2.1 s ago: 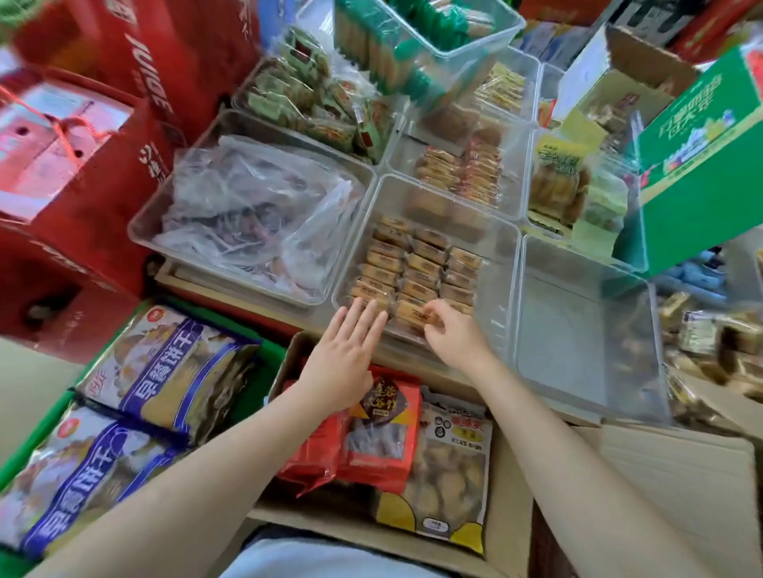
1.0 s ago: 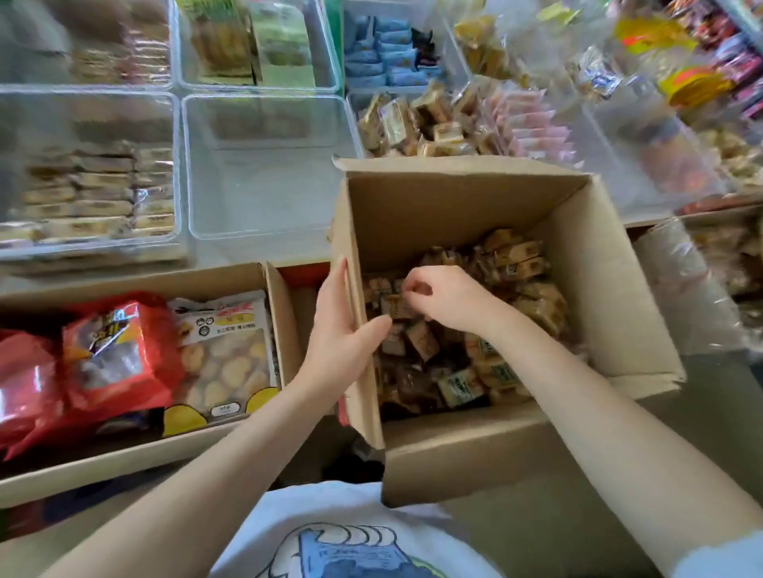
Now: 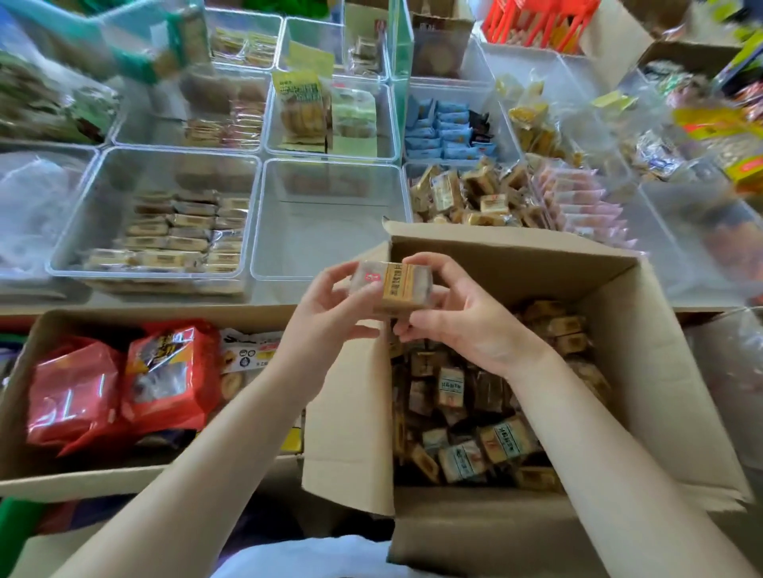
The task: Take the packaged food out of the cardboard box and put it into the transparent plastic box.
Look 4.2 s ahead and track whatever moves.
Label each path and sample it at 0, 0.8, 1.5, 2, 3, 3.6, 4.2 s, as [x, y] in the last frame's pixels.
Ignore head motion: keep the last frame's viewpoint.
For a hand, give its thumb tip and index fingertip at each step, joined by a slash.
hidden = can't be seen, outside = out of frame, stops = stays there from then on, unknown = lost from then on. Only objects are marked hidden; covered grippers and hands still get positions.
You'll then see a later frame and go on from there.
brown cardboard box: [536, 393] [536, 393] [536, 393] [536, 393] [524, 382] [521, 351] [521, 351]
small wrapped brown snack pack: [393, 287] [168, 232] [105, 238] [114, 241] stops
small wrapped brown snack pack: hidden hidden hidden hidden hidden [421, 285] [172, 264]
left hand: [380, 286]/[370, 270] [103, 270]/[83, 246] [92, 269]/[76, 244] [106, 273]/[66, 236] [424, 375]/[414, 302] [426, 328]/[418, 295] [120, 238]/[136, 222]
right hand: [410, 317]/[401, 268] [178, 239]/[180, 221] [107, 241]/[103, 224] [118, 240]/[114, 250] [500, 456]/[470, 415] [423, 247]/[417, 251] [144, 271]/[158, 257]

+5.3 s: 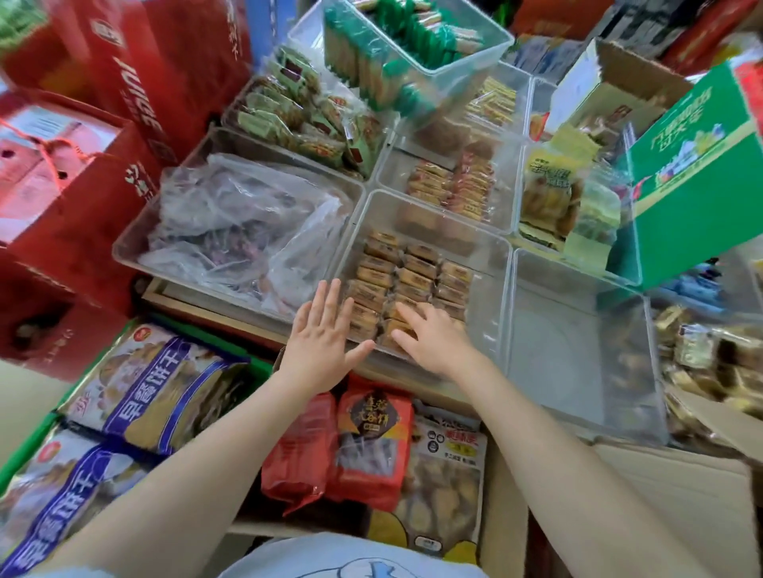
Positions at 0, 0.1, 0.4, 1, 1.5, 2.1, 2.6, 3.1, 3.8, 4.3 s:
brown cardboard box: [697, 507] [697, 507] [697, 507] outside outside outside stops
small wrapped brown snack pack: hidden hidden hidden hidden outside outside [511, 388] [398, 269] [361, 284] [370, 284]
left hand: [373, 336]/[346, 292] [372, 336]/[342, 298] [519, 429]/[513, 409] outside outside outside [500, 371]/[479, 335] [361, 341]/[338, 282] [361, 335]/[339, 281] [489, 416]/[473, 360]
right hand: [394, 328]/[398, 300] [410, 329]/[410, 305] [648, 427]/[628, 430] outside outside outside [529, 399]/[530, 378] [401, 279]/[404, 265] [346, 300]/[352, 268] [583, 416]/[564, 410]

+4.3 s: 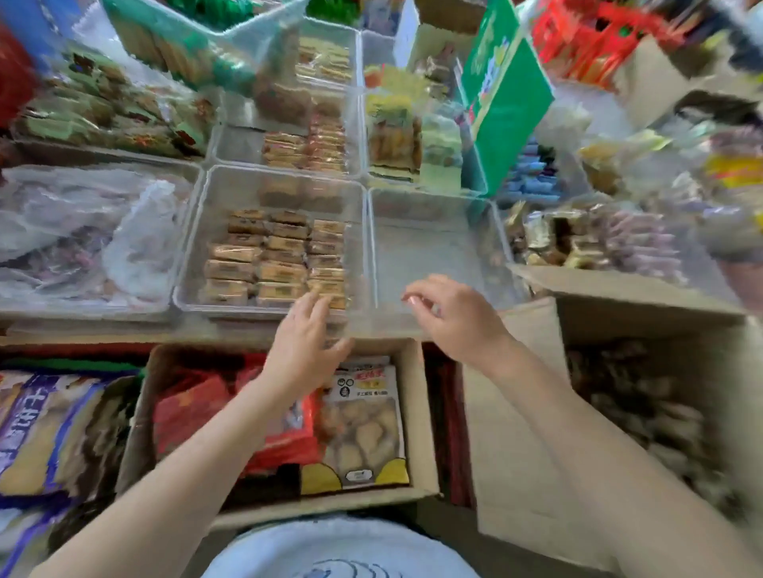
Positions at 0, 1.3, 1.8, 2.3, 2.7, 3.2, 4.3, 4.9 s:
brown cardboard box: [632, 417] [605, 418] [598, 383] [598, 383] [598, 383] [598, 383] [598, 408] [608, 394]
small wrapped brown snack pack: hidden [604, 348] [463, 330] [298, 234] [234, 246] [228, 244] [239, 243] [239, 243]
small wrapped brown snack pack: hidden hidden hidden hidden hidden hidden [533, 399] [614, 349]
left hand: [353, 332]/[332, 290] [638, 385]/[571, 350] [491, 323]/[465, 289] [243, 293]/[187, 247] [243, 296]/[188, 249] [246, 298]/[191, 246] [603, 409]/[552, 342] [622, 398]/[588, 340]
right hand: [412, 299]/[401, 301] [618, 381]/[610, 358] [493, 338]/[484, 322] [301, 236]/[303, 225] [233, 240]/[236, 233] [228, 253]/[227, 227] [550, 429]/[532, 392] [619, 357]/[605, 323]

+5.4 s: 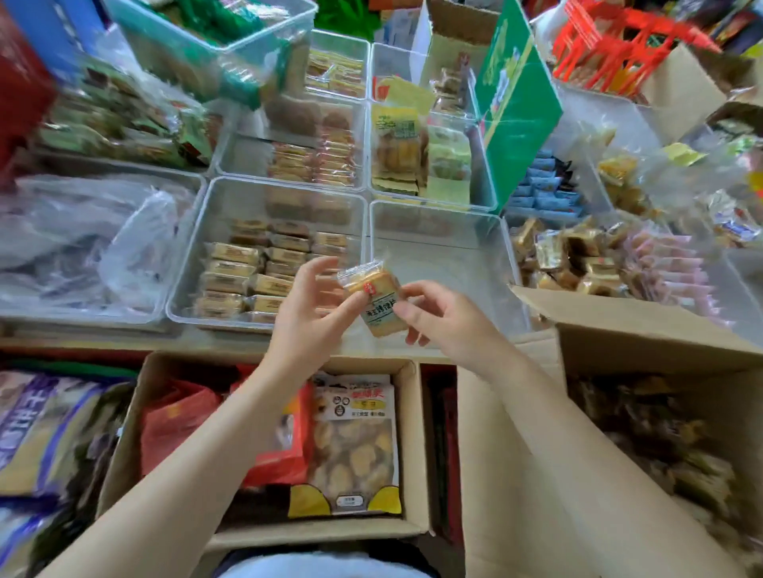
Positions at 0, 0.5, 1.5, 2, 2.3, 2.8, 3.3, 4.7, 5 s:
brown cardboard box: [632, 441] [632, 441] [632, 441] [636, 484] [649, 474] [704, 485] stops
small wrapped brown snack pack: [376, 298] [253, 221] [239, 242] stops
small wrapped brown snack pack: hidden hidden hidden hidden hidden [520, 403] [526, 297] [240, 230] [240, 230]
left hand: [365, 292]/[340, 260] [230, 300]/[200, 263] [244, 320]/[242, 305] [601, 433]/[564, 362] [580, 424]/[561, 358] [593, 425]/[563, 355] [401, 327]/[397, 302] [198, 276]/[180, 238] [330, 304]/[323, 279]
right hand: [396, 306]/[392, 300] [257, 224]/[262, 211] [336, 262]/[323, 270] [647, 375]/[629, 381] [566, 417]/[555, 413] [528, 426]/[524, 405] [544, 293]/[524, 295] [234, 255]/[228, 243] [389, 288]/[374, 287]

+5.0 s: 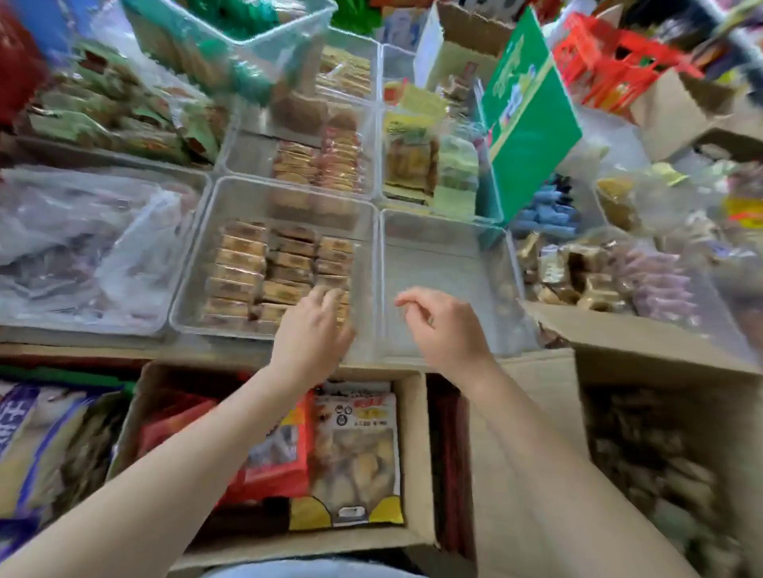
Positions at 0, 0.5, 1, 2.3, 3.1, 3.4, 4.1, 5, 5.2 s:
brown cardboard box: [638, 453] [735, 535] [745, 529] [520, 384] [520, 384] [520, 384] [671, 506] [624, 487] [611, 459]
small wrapped brown snack pack: hidden hidden [561, 407] [285, 224] [240, 223] [248, 218] stops
small wrapped brown snack pack: hidden hidden hidden hidden hidden hidden hidden [613, 409] [621, 385]
left hand: [348, 318]/[339, 291] [619, 425]/[613, 368] [604, 418]/[608, 364] [218, 284]/[196, 243] [216, 286]/[202, 247] [218, 290]/[196, 248] [614, 465]/[568, 383] [650, 467]/[600, 386] [628, 411]/[620, 375]
right hand: [413, 305]/[397, 303] [601, 400]/[597, 387] [571, 424]/[569, 397] [290, 232]/[290, 221] [225, 238]/[245, 211] [271, 264]/[273, 264] [577, 442]/[582, 454] [634, 396]/[606, 397] [648, 377]/[588, 376]

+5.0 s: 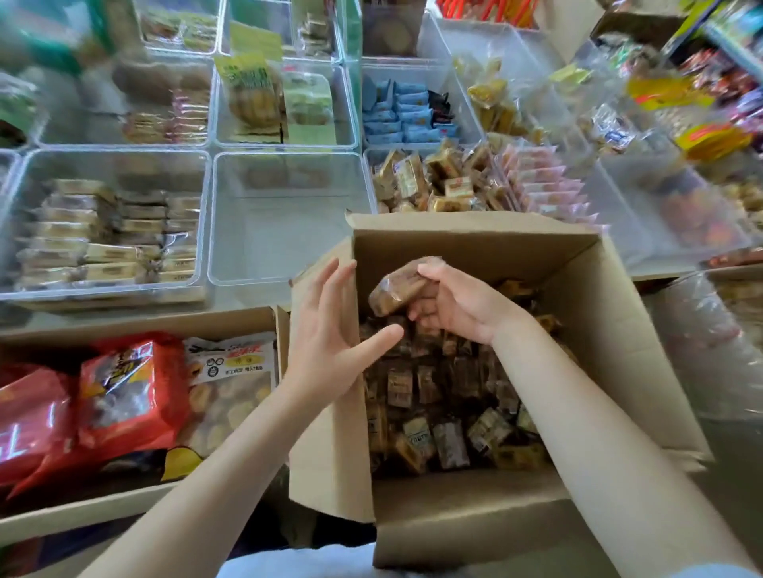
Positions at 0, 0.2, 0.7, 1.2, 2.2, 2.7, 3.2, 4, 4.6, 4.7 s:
brown cardboard box: [501, 381] [497, 360] [497, 360] [497, 360] [497, 360] [497, 360] [497, 360] [500, 366] [508, 391] [508, 391]
small wrapped brown snack pack: [402, 287] [349, 247] [104, 205] [99, 160] [88, 178] [89, 177] [82, 179] stops
small wrapped brown snack pack: hidden hidden hidden hidden hidden hidden hidden [426, 389] [409, 312] [401, 298]
left hand: [396, 324]/[355, 259] [350, 269]/[324, 232] [53, 195]/[59, 186] [37, 241]/[18, 213] [45, 245]/[23, 215] [44, 244]/[25, 214] [76, 259]/[63, 236] [375, 382]/[374, 320] [376, 359]/[365, 291] [382, 338]/[373, 266]
right hand: [415, 268]/[399, 279] [370, 231]/[346, 253] [120, 222]/[130, 203] [113, 168]/[113, 157] [60, 168]/[118, 183] [57, 171]/[119, 184] [123, 190]/[112, 202] [441, 428]/[432, 419] [422, 308]/[408, 312] [416, 278]/[390, 287]

